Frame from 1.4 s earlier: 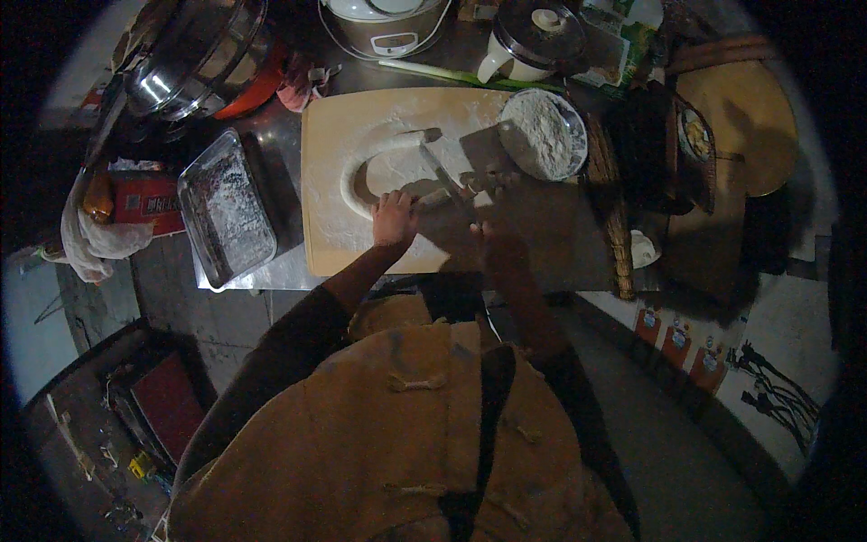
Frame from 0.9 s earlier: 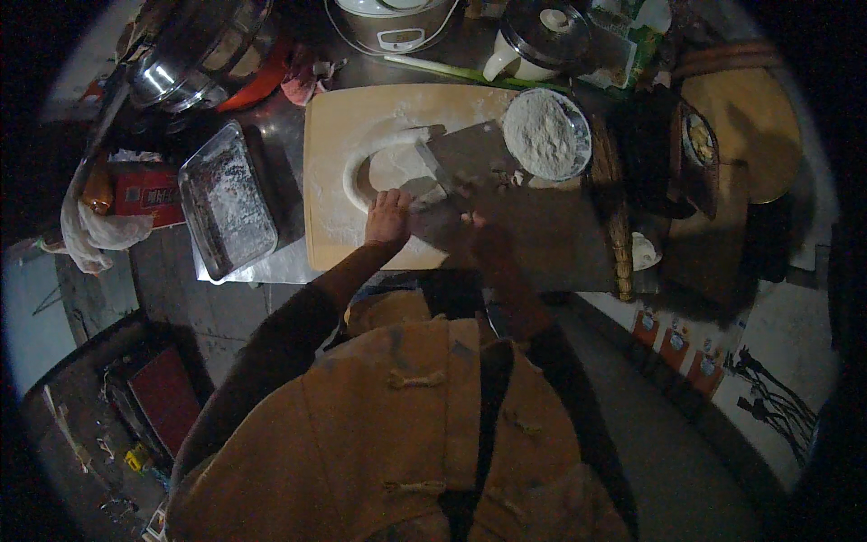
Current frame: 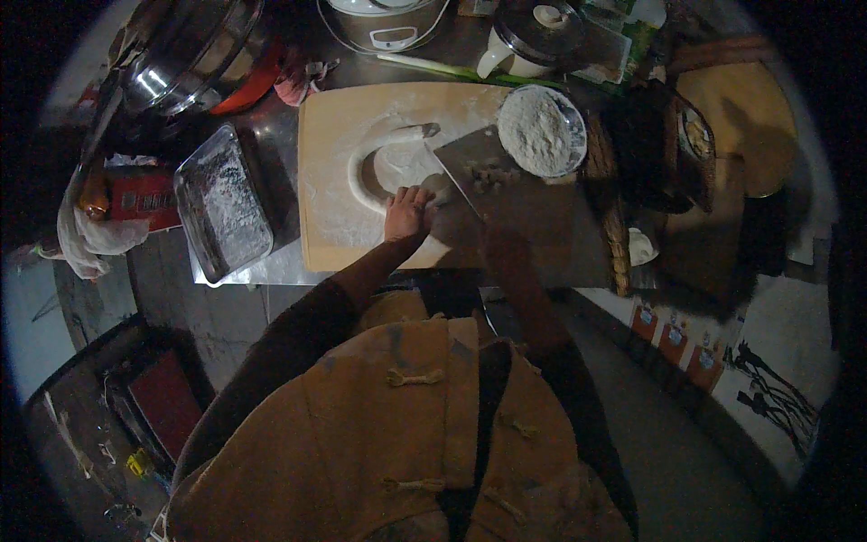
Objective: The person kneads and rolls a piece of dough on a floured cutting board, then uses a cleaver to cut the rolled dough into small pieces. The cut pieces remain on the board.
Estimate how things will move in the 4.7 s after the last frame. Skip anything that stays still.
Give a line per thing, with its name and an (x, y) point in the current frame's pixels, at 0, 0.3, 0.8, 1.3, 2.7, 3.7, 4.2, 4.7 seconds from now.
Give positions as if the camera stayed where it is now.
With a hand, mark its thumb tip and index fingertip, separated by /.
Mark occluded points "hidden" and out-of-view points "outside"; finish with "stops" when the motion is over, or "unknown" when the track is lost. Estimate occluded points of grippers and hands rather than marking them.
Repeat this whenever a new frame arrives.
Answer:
steel cleaver: (459, 187) (456, 173) (437, 172) (439, 189) (436, 181) (432, 192) (414, 188) (480, 189)
long rope of dough: (356, 182) (357, 184) (358, 186) (363, 190) (352, 234) (352, 235) (350, 234) (343, 247)
pile of small dough pieces: (490, 175) (490, 175) (490, 175) (490, 175) (490, 175) (490, 175) (490, 175) (468, 179)
left hand: (432, 210)/(430, 196) (417, 202)/(412, 188) (418, 201)/(413, 192) (421, 211)/(418, 199) (409, 209)/(401, 199) (409, 223)/(402, 209) (398, 215)/(389, 205) (373, 243)/(361, 221)
right hand: (480, 233)/(488, 232) (479, 222)/(484, 213) (462, 225)/(468, 215) (467, 238)/(472, 235) (463, 230)/(471, 227) (458, 230)/(467, 228) (448, 229)/(462, 234) (507, 240)/(514, 226)

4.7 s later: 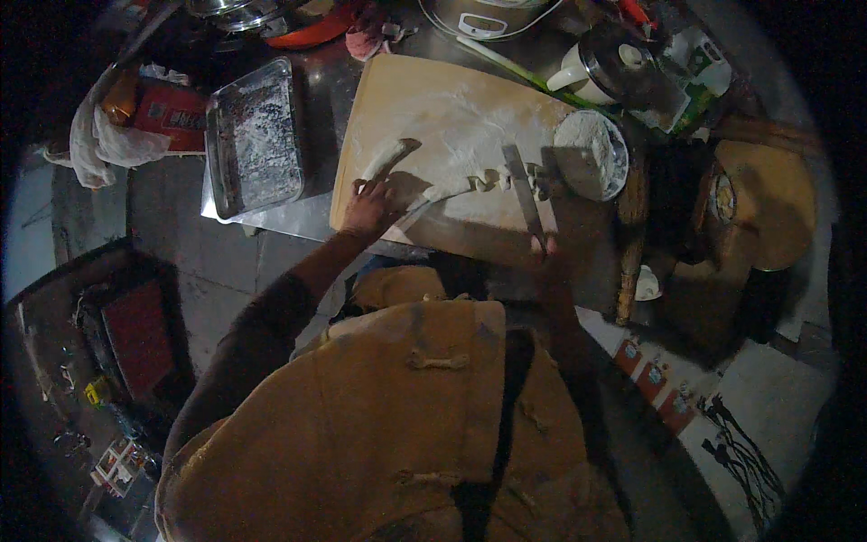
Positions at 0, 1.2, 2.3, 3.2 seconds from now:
steel cleaver: (523, 192) (534, 201) (567, 219) (566, 228)
long rope of dough: (371, 213) (400, 202) (393, 210) (457, 188)
pile of small dough pieces: (509, 179) (476, 119) (465, 112) (465, 112)
left hand: (402, 217)/(395, 191) (444, 135)/(447, 105) (367, 155)/(376, 160) (465, 70)/(462, 53)
right hand: (534, 246)/(542, 235) (543, 240)/(532, 238) (433, 207)/(413, 186) (573, 261)/(593, 249)

